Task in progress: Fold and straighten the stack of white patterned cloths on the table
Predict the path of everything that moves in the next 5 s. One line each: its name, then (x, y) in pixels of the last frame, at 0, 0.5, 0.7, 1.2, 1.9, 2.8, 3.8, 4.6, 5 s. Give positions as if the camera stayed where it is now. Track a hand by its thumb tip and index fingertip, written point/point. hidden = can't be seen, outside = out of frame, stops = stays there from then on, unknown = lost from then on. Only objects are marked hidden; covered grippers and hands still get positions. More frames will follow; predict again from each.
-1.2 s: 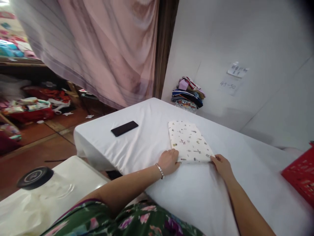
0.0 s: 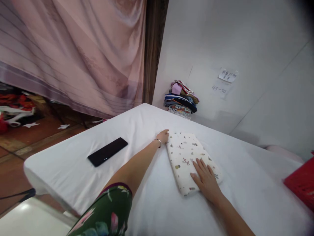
left hand: (167, 134)/(169, 131) (167, 133)/(169, 133) (169, 133)/(169, 132) (169, 133)/(170, 133) (169, 133)/(170, 134) (170, 133)/(169, 135) (176, 134)/(175, 131) (180, 140)/(179, 136) (180, 142)/(179, 136)
right hand: (193, 175)/(193, 163) (194, 173)/(193, 162) (199, 151)/(197, 146) (192, 135)/(194, 136) (193, 133)/(194, 135) (197, 134)/(197, 139) (206, 147)/(207, 155) (195, 150)/(197, 142) (193, 147)/(195, 141)

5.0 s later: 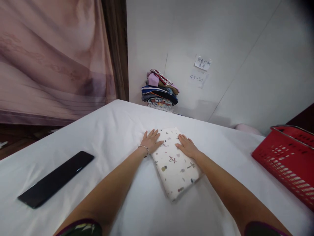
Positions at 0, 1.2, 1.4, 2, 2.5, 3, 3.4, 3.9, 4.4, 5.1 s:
stack of folded white patterned cloths: (175, 160) (175, 159) (175, 160) (163, 161) (168, 162) (167, 161) stops
left hand: (163, 141)/(161, 134) (151, 137)/(145, 133) (153, 141)/(145, 135) (162, 133)/(160, 127) (178, 215)/(185, 192) (175, 207)/(181, 192) (174, 205)/(180, 190) (174, 205)/(179, 191) (179, 201)/(181, 192) (180, 204)/(182, 193)
right hand: (177, 144)/(178, 136) (202, 159)/(202, 166) (201, 158)/(202, 165) (180, 199)/(173, 205) (193, 187)/(188, 184) (191, 148)/(192, 149) (191, 147)/(192, 149) (191, 145)/(191, 148) (191, 146)/(191, 146) (191, 142)/(190, 146)

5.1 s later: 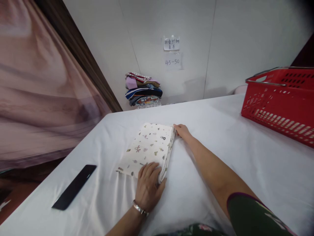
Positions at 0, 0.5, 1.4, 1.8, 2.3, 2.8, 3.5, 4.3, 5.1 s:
stack of folded white patterned cloths: (149, 149) (150, 150) (151, 149) (151, 143) (149, 145) (151, 150) (149, 152) stops
left hand: (162, 178)/(163, 170) (164, 179)/(164, 170) (154, 181)/(163, 171) (143, 164)/(145, 150) (146, 170)/(149, 156) (159, 182)/(161, 169) (126, 176)/(135, 163) (117, 173)/(122, 164) (142, 177)/(144, 163)
right hand: (174, 127)/(175, 130) (173, 129)/(173, 130) (174, 127)/(175, 126) (175, 126)/(175, 127) (170, 130)/(174, 127) (173, 132)/(177, 127) (158, 185)/(155, 180) (156, 181)/(153, 181) (167, 129)/(169, 126)

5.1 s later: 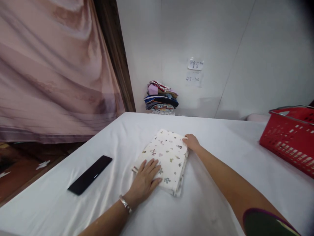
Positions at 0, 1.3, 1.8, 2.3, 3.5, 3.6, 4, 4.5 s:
stack of folded white patterned cloths: (164, 158) (166, 160) (167, 157) (165, 156) (169, 149) (169, 150) (185, 156) (193, 178)
left hand: (159, 180)/(162, 166) (152, 167)/(148, 155) (153, 166)/(150, 154) (165, 183)/(177, 175) (168, 168)/(173, 159) (170, 172)/(175, 162) (178, 180)/(184, 166) (176, 179)/(175, 167)
right hand: (184, 138)/(185, 136) (156, 141)/(156, 134) (186, 140)/(187, 135) (192, 142)/(194, 138) (190, 140)/(188, 143) (190, 140)/(189, 141) unknown

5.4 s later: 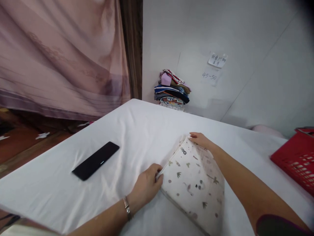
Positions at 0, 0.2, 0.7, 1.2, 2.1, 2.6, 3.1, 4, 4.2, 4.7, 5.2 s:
stack of folded white patterned cloths: (193, 182) (192, 180) (192, 180) (192, 180) (191, 180) (192, 181) (194, 178) (195, 175) (196, 175) (203, 177) (211, 181)
left hand: (160, 176)/(162, 172) (160, 176)/(162, 173) (159, 177)/(160, 176) (157, 178)/(158, 179) (157, 179)/(158, 178) (158, 179)/(158, 180) (168, 175)/(168, 164) (182, 163)/(174, 153) (179, 156)/(173, 156) (186, 164)/(179, 167) (192, 171)/(185, 169)
right hand: (190, 140)/(188, 135) (189, 139)/(187, 136) (189, 138)/(188, 135) (186, 139)/(186, 137) (182, 140)/(183, 133) (179, 153)/(180, 141) (190, 157)/(191, 144) (233, 180)/(224, 175) (228, 192)/(218, 188) (231, 192)/(223, 176) (237, 190)/(234, 177)

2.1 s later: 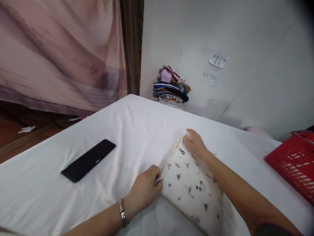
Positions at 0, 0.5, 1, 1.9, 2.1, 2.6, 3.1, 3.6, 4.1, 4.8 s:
stack of folded white patterned cloths: (192, 182) (194, 183) (195, 180) (196, 177) (197, 177) (204, 179) (212, 183) (217, 187) (216, 188) (222, 186)
left hand: (157, 181)/(158, 180) (158, 181)/(158, 182) (169, 177)/(169, 165) (184, 164)/(175, 153) (180, 156)/(173, 156) (187, 165)/(180, 168) (194, 172)/(186, 170) (201, 172)/(198, 174) (201, 177)/(196, 174) (229, 183)/(225, 180)
right hand: (183, 140)/(183, 132) (181, 154)/(180, 141) (191, 158)/(191, 145) (234, 182)/(225, 177) (230, 194)/(220, 190) (233, 195)/(224, 178) (238, 192)/(233, 179) (243, 193)/(229, 183) (238, 194)/(228, 180) (235, 182)/(224, 166)

